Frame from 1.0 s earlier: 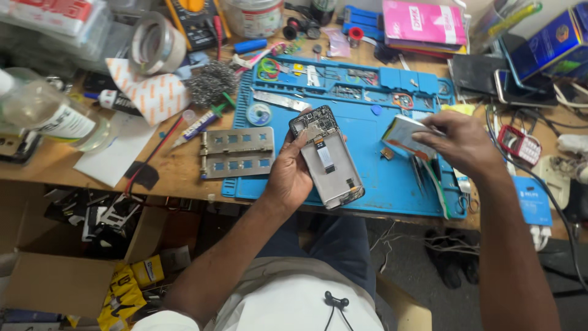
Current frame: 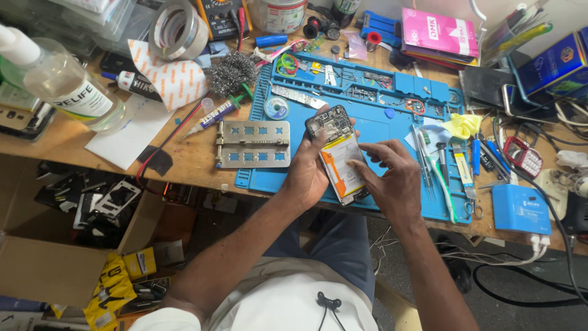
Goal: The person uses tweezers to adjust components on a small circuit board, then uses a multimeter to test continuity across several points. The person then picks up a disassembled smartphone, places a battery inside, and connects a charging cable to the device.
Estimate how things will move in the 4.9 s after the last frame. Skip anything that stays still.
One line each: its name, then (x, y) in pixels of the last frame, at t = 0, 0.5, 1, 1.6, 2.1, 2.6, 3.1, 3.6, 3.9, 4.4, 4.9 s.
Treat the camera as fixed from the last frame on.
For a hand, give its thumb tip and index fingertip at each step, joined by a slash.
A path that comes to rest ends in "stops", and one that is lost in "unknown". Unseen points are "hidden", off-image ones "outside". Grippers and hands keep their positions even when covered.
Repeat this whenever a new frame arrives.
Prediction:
disassembled smartphone: (338, 154) (342, 156) (344, 158) (345, 159) (342, 161) (343, 162) (343, 163) (346, 150) (340, 146) (321, 135) (329, 151)
phone battery with orange tab: (345, 167) (346, 172) (347, 173) (347, 177) (348, 177) (347, 179) (348, 178) (351, 163) (343, 158) (322, 146) (330, 168)
white charging cable: hidden hidden hidden hidden hidden hidden hidden hidden hidden (452, 260) (465, 271)
left hand: (322, 135)/(328, 106) (345, 154)/(335, 109) (336, 138)/(338, 111) (342, 146)/(339, 116) (343, 147)/(338, 131) (343, 149)/(340, 132) (336, 144)/(339, 128) (309, 126)/(351, 114) (306, 138)/(357, 129) (297, 140)/(335, 132) (304, 157)/(348, 151)
right hand: (353, 162)/(360, 143) (354, 154)/(350, 136) (353, 148)/(353, 137) (359, 166)/(349, 139) (360, 146)/(367, 119) (348, 144)/(356, 117) (352, 142)/(362, 113) (374, 178)/(367, 163) (391, 180)/(389, 165) (466, 276)/(462, 276) (462, 256)/(462, 250)

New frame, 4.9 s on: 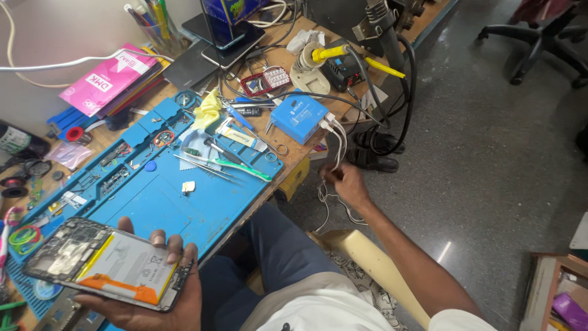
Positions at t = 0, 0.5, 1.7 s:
disassembled smartphone: (106, 264) (252, 240) (131, 209)
phone battery with orange tab: (129, 269) (259, 252) (145, 218)
white charging cable: (334, 175) (372, 189) (324, 218)
left hand: (78, 304)/(133, 235) (215, 255)/(282, 218) (83, 228)/(148, 179)
right hand: (319, 171)/(317, 165) (337, 204)/(329, 209) (465, 225)/(462, 227)

